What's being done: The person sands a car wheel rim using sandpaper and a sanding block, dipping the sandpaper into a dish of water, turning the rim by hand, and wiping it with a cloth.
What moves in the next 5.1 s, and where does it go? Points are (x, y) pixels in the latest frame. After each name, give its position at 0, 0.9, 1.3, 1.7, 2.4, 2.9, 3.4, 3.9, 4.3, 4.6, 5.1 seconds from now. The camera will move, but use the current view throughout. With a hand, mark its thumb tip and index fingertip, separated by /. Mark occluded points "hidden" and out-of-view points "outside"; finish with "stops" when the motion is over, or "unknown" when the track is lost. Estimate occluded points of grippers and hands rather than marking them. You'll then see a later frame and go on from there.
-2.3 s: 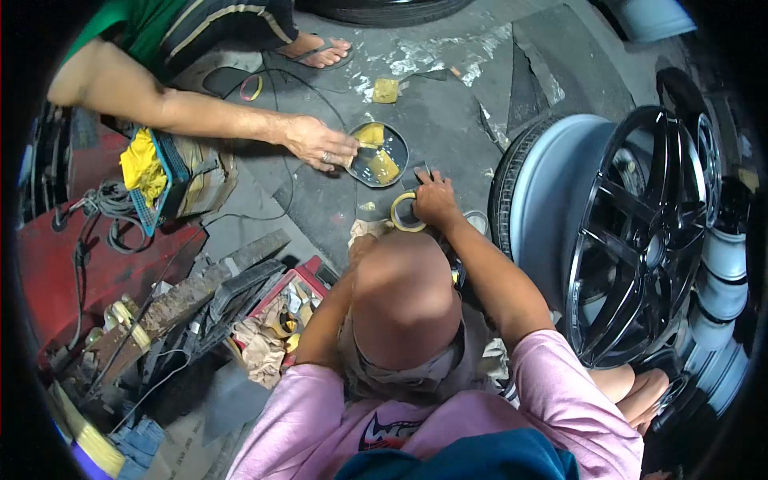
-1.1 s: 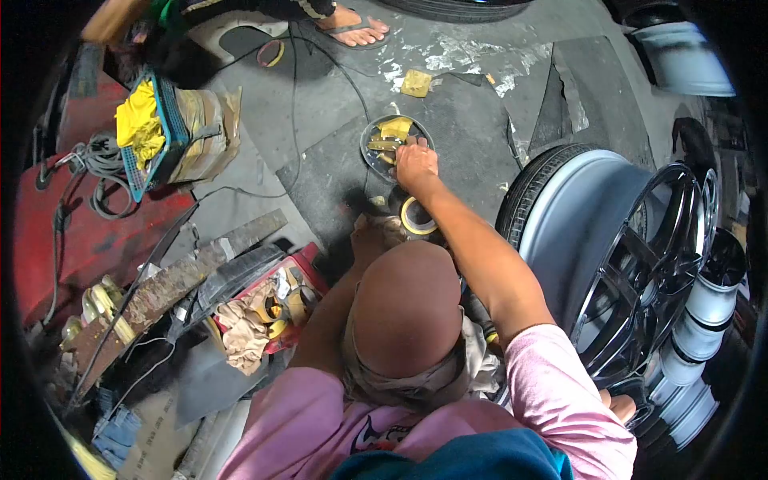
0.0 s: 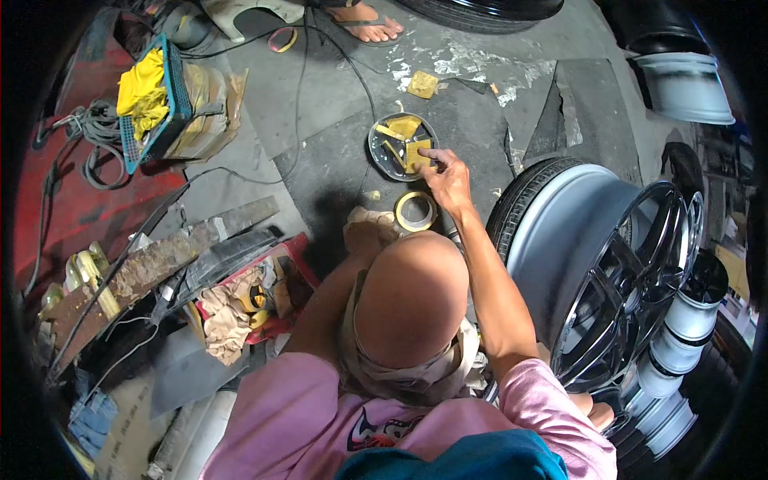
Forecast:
beige wiping cloth: (370, 221) (370, 221) (370, 221) (370, 220) hidden hidden (497, 354) (536, 366) (526, 355) (557, 321) (576, 277)
dark sandpaper piece with yellow back: (418, 155) (421, 171) (425, 164) (441, 163) (488, 208) (500, 279) (560, 376) (561, 384) (561, 388) (562, 392) (590, 357)
left hand: (380, 225)/(375, 223) (380, 223)/(376, 220) (381, 223)/(376, 220) (381, 223)/(376, 219) (377, 226)/(376, 219) (333, 230)/(332, 209) (470, 386)/(484, 347) (528, 386)/(533, 354) (509, 381)/(522, 339) (550, 340)/(555, 310) (577, 297)/(580, 273)
right hand: (416, 166)/(423, 152) (406, 177)/(419, 176) (415, 176)/(430, 161) (444, 173)/(437, 179) (483, 215)/(489, 218) (494, 285)/(497, 280) (556, 394)/(561, 379) (522, 413)/(523, 401) (530, 421)/(533, 409) (577, 397)/(576, 388) (598, 362)/(594, 353)

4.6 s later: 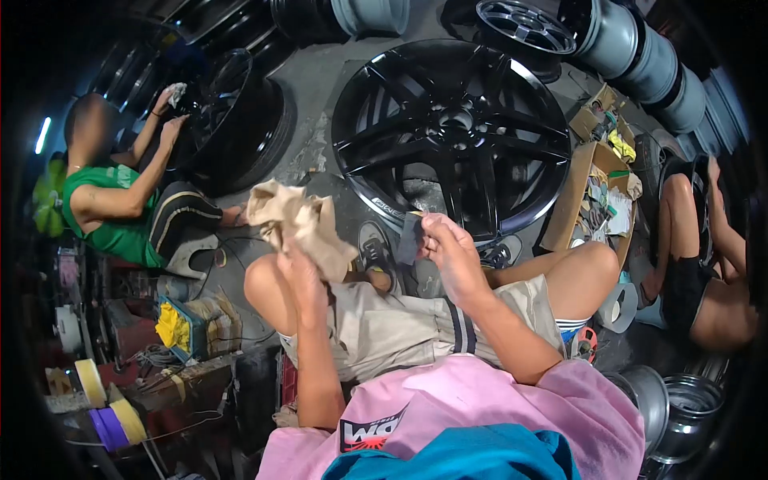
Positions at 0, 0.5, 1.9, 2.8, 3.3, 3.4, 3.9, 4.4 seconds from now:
beige wiping cloth: (300, 224) (344, 191) (346, 99) stops
dark sandpaper piece with yellow back: (410, 238) (419, 191) (363, 191) (365, 192) (371, 197) (370, 195) stops
left hand: (297, 235)/(306, 221) (362, 193)/(357, 183) (347, 114)/(324, 114) stops
right hand: (421, 222)/(410, 220) (412, 187)/(412, 189) (354, 192)/(365, 188) stops

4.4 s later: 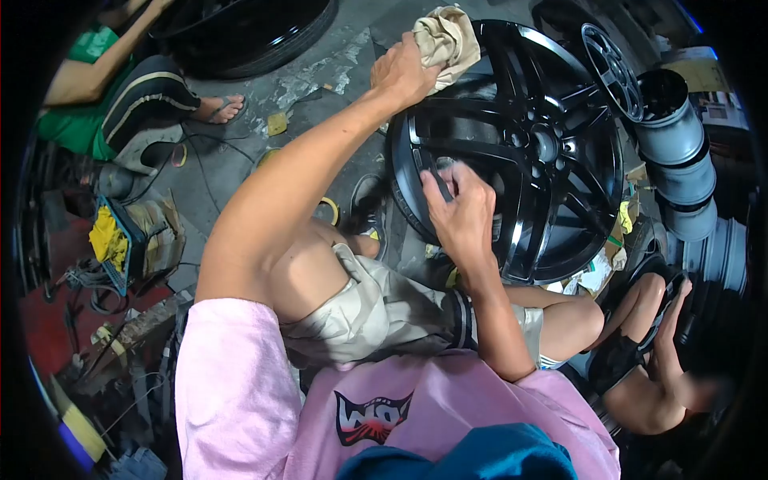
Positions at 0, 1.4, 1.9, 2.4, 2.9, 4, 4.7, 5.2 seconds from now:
beige wiping cloth: (446, 44) (394, 124) (372, 174) (392, 216) (382, 203) (536, 122) stops
dark sandpaper piece with yellow back: (440, 184) (473, 205) (460, 222) (470, 216) (472, 219) (507, 246) stops
left hand: (442, 67)/(411, 46) (407, 149)/(385, 130) (398, 180)/(389, 132) (439, 189)/(419, 198) (428, 177)/(413, 192) (518, 120)/(524, 99) (492, 167)/(502, 111) (484, 164)/(482, 148)
right hand: (428, 177)/(444, 180) (458, 193)/(470, 194) (452, 215)/(457, 208) (467, 208)/(473, 201) (465, 212)/(474, 208) (502, 239)/(512, 239) (503, 246)/(510, 244) (508, 241)/(513, 240)

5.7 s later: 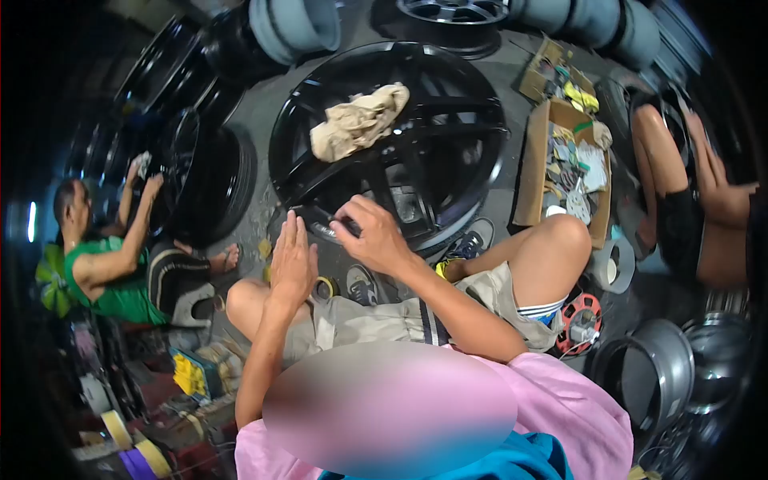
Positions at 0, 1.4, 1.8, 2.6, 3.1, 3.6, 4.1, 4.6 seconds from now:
dark sandpaper piece with yellow back: (346, 226) (323, 230) (319, 227) (323, 222) (294, 222) (276, 211) (261, 203) (249, 195)
yellow and white sanding block: hidden hidden hidden hidden (201, 287) (294, 210) (274, 203) (307, 218)
left hand: (312, 247)/(298, 219) (220, 334)/(223, 332) (312, 399)/(316, 404) (332, 393)/(333, 395) (201, 297)/(200, 294) (278, 210)/(283, 209) (262, 202)/(264, 204) (236, 192)/(240, 184)
right hand: (336, 225)/(343, 219) (312, 231)/(314, 226) (308, 230)/(312, 224) (312, 226)/(317, 219) (287, 225)/(288, 218) (298, 203)/(296, 199) (271, 192)/(277, 191) (300, 223)/(307, 217)

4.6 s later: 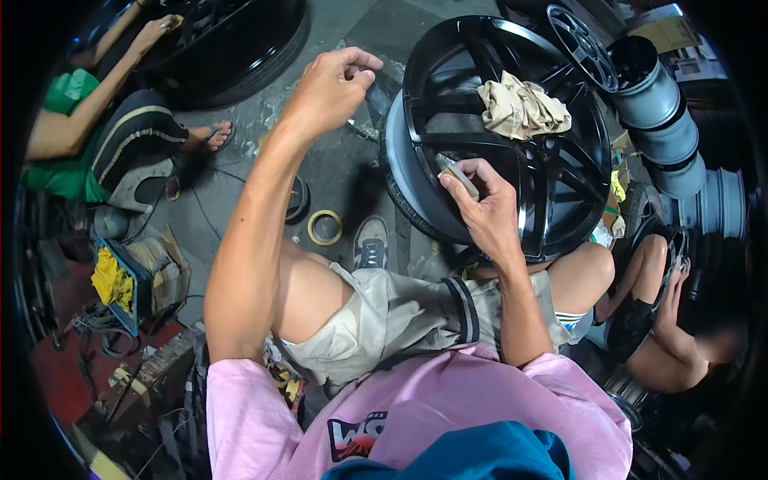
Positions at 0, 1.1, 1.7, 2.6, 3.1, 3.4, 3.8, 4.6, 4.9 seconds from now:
dark sandpaper piece with yellow back: (382, 91) (383, 94) (386, 100) (387, 97) (376, 173) (383, 184) (371, 176) stops
yellow and white sanding block: (460, 179) (449, 176) (449, 175) (448, 171) (458, 196) (452, 200) (442, 194) (435, 181) (432, 177)
left hand: (369, 74)/(373, 67) (375, 72)/(380, 63) (378, 73)/(383, 65) (377, 72)/(385, 66) (395, 133)/(404, 142) (399, 161)/(396, 162) (388, 152)/(380, 152) (383, 146)/(374, 146) (382, 146)/(374, 145)
right hand: (448, 179)/(454, 175) (435, 176)/(449, 182) (434, 176)/(448, 181) (433, 169)/(447, 176) (447, 190)/(462, 188) (448, 207)/(455, 198) (438, 196)/(438, 179) (435, 184)/(432, 173) (434, 182)/(431, 170)

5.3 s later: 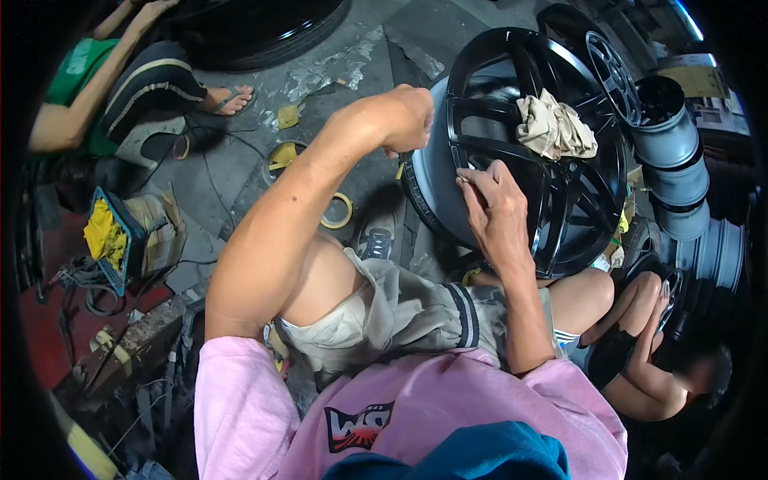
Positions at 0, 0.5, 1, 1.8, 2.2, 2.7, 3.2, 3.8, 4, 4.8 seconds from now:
yellow and white sanding block: (467, 184) (473, 198) (470, 195) (468, 194) (469, 192) (466, 179) (464, 194) (466, 193) (460, 181) (502, 166)
left hand: (420, 139)/(413, 137) (420, 140)/(411, 138) (420, 140)/(413, 138) (422, 140)/(417, 139) (421, 139)/(415, 138) (420, 137)/(413, 136) (420, 133)/(413, 133) (419, 131)/(413, 131) (421, 132)/(414, 131) (427, 149)/(427, 147)
right hand: (466, 184)/(465, 173) (472, 202)/(470, 185) (470, 195)/(467, 180) (470, 204)/(469, 187) (470, 196)/(467, 181) (465, 192)/(466, 175) (470, 208)/(464, 181) (468, 205)/(466, 183) (466, 199)/(465, 176) (501, 174)/(500, 165)

